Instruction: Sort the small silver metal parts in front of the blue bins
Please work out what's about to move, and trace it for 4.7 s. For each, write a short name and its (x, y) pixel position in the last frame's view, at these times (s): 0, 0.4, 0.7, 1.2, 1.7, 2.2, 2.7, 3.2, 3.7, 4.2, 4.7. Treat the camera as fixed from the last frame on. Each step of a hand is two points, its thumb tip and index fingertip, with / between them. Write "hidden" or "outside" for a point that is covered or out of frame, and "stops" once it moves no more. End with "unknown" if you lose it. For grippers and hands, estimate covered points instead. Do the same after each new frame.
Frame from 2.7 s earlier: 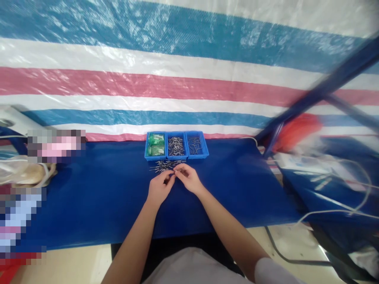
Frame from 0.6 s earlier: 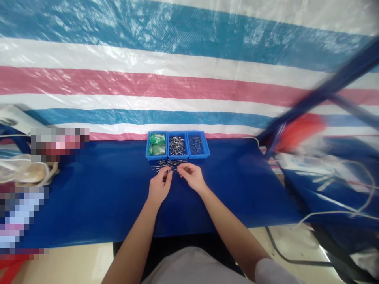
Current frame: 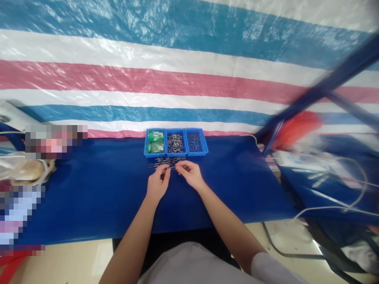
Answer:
left hand: (170, 172)/(169, 167) (168, 171)/(169, 170) (169, 171)/(168, 168) (169, 171)/(169, 169) (170, 173)/(172, 169) (173, 174)/(174, 169) (171, 172)/(172, 168) (171, 173)/(172, 171) (172, 173)/(172, 170) (170, 172)/(171, 174) (169, 172)/(170, 172)
right hand: (176, 168)/(176, 166) (176, 168)/(176, 167) (176, 168)/(176, 166) (175, 169)/(175, 167) (175, 171)/(172, 168) (175, 171)/(175, 166) (175, 169)/(174, 169) (176, 168)/(175, 176) (177, 167)/(176, 177) (177, 167)/(176, 176) (175, 170)/(174, 172)

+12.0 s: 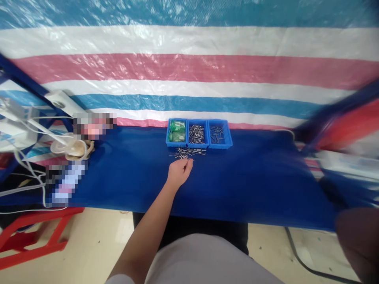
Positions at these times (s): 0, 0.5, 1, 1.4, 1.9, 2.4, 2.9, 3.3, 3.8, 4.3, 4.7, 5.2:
small silver metal pin: (189, 159) (187, 158) (186, 156) (180, 155) (184, 155) (188, 155) (189, 156) (189, 155) stops
left hand: (191, 161)/(188, 170) (190, 161)/(186, 170) (187, 159)/(185, 168) (180, 155)/(178, 165) (184, 156)/(183, 165) (186, 157)/(187, 155) (192, 161)/(192, 164) (188, 159)/(187, 156) (184, 156)/(185, 158) (184, 156)/(184, 154) (183, 155)/(184, 158) (185, 156)/(183, 153)

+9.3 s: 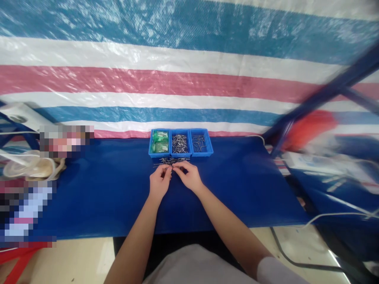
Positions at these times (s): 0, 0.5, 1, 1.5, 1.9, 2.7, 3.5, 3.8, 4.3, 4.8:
left hand: (170, 169)/(170, 168) (169, 168)/(170, 176) (172, 169)/(172, 167) (172, 169)/(171, 167) (172, 169)/(172, 167) (170, 169)/(171, 168) (167, 167)/(168, 176) (169, 168)/(170, 172) (168, 168)/(170, 173) (167, 168)/(169, 178)
right hand: (174, 168)/(172, 166) (173, 170)/(171, 169) (177, 166)/(176, 165) (175, 167)/(175, 167) (174, 167)/(174, 168) (175, 166)/(173, 173) stops

